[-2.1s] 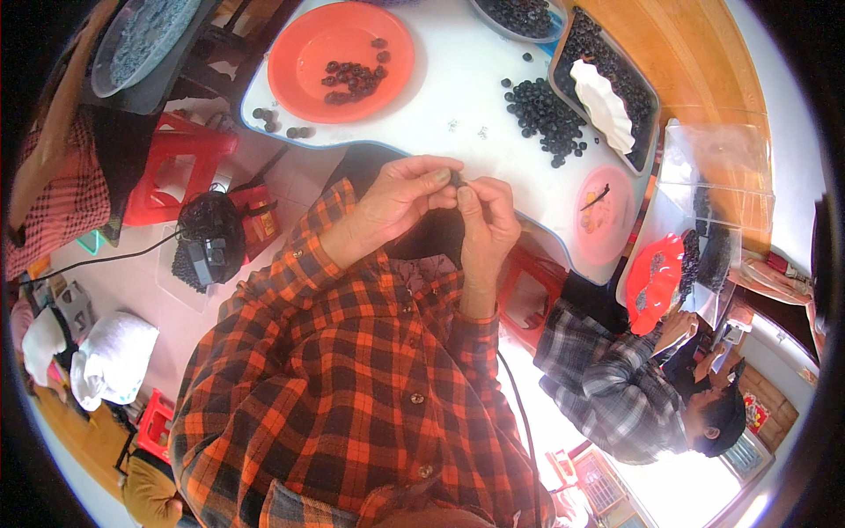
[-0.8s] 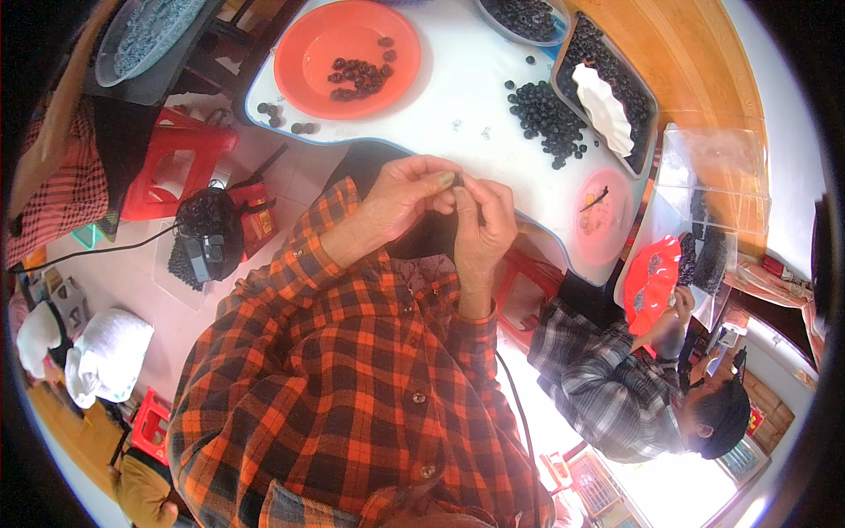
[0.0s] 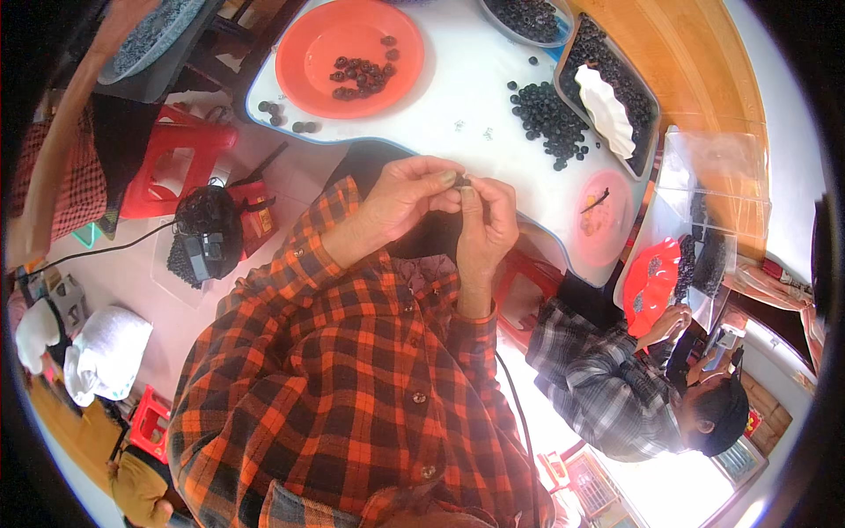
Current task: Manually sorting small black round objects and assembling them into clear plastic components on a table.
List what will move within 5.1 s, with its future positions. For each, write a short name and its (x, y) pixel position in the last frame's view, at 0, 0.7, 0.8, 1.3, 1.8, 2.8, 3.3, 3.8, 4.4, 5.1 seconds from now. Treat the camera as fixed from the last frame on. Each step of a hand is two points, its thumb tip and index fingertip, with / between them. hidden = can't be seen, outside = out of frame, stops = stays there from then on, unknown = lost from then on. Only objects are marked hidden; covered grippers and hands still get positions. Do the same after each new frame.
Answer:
left hand: (445, 171)/(461, 167) (445, 175)/(460, 168) (444, 176)/(459, 170) (443, 178)/(452, 174) (438, 181)/(446, 174) (387, 104)/(390, 90) (406, 134)/(413, 123) (415, 149)/(426, 139) (419, 161)/(428, 148) (415, 159)/(424, 145)
right hand: (469, 187)/(472, 179) (464, 187)/(470, 179) (464, 187)/(471, 179) (453, 188)/(457, 184) (456, 189)/(459, 180) (495, 167)/(497, 159) (498, 163)/(500, 155) (504, 163)/(504, 153) (503, 166)/(504, 158) (498, 167)/(500, 158)

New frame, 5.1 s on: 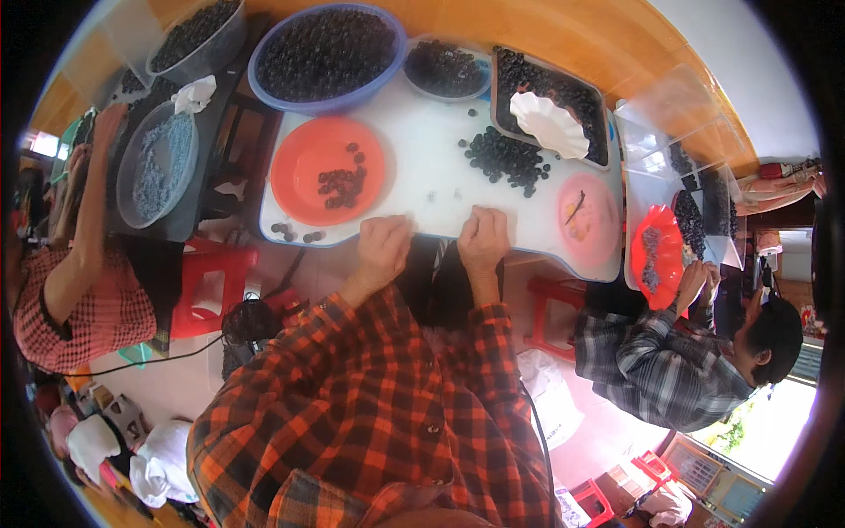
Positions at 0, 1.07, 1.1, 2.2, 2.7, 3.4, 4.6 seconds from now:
small clear plastic component: (457, 194) (457, 194) (457, 194) hidden (445, 226) hidden hidden
left hand: (408, 234)/(410, 221) (412, 234)/(409, 220) (412, 234)/(409, 219) (414, 224)/(417, 212) (439, 230)/(441, 217) (476, 206)/(473, 206) (474, 202)/(476, 207)
right hand: (479, 215)/(477, 207) (473, 213)/(472, 205) (473, 213)/(472, 205) (469, 203)/(469, 200) (456, 221)/(452, 225) (481, 214)/(474, 217) (479, 215)/(476, 220)

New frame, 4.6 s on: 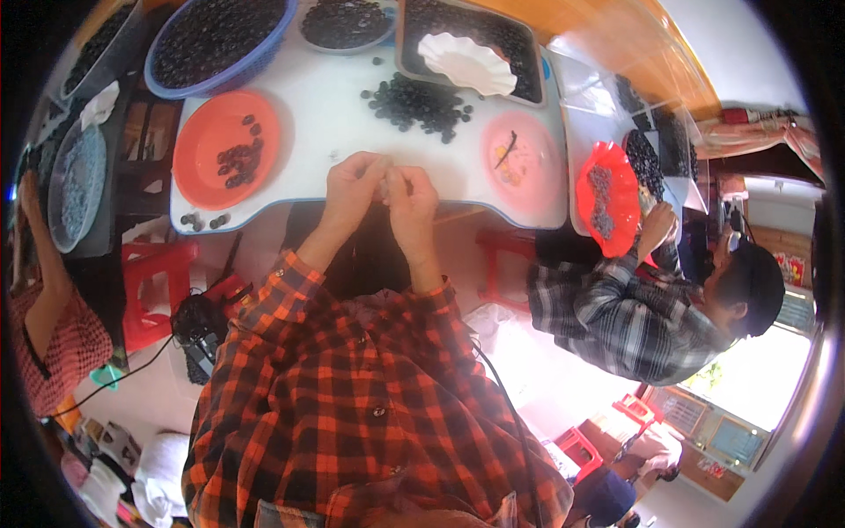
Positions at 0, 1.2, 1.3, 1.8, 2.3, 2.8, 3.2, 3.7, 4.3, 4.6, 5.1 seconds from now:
black round button: hidden (379, 138) (378, 138) (368, 156) (355, 181) (327, 194) (328, 199) (333, 204) (338, 219) (342, 215) (350, 216)
left hand: (386, 157)/(391, 162) (364, 144)/(382, 132) (368, 145)/(381, 132) (388, 153)/(387, 140) (341, 182)/(361, 164) (315, 195)/(333, 179) (315, 200)/(332, 186) (319, 203)/(336, 190) (330, 215)/(345, 207) (334, 213)/(348, 204) (340, 214)/(352, 207)
right hand: (392, 171)/(391, 176) (407, 166)/(412, 162) (407, 166)/(412, 162) (408, 165)/(412, 163) (411, 167)/(414, 164) (373, 190)/(376, 185) (348, 206)/(351, 203) (344, 209)/(346, 204) (344, 218)/(350, 217) (350, 214)/(354, 214) (414, 143)/(413, 125)

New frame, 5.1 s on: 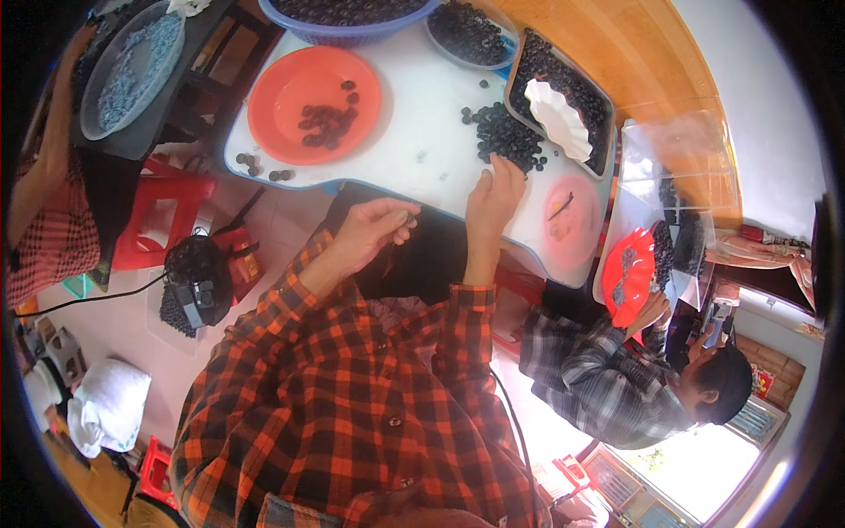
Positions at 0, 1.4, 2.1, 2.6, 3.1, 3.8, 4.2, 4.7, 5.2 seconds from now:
right hand: (488, 172)/(493, 156) (439, 179)/(448, 162) (471, 191)/(472, 183) (460, 191)/(460, 179) (461, 191)/(464, 183) (467, 195)/(471, 187) (446, 198)/(441, 193) (442, 210)/(436, 199) (442, 214)/(434, 202)

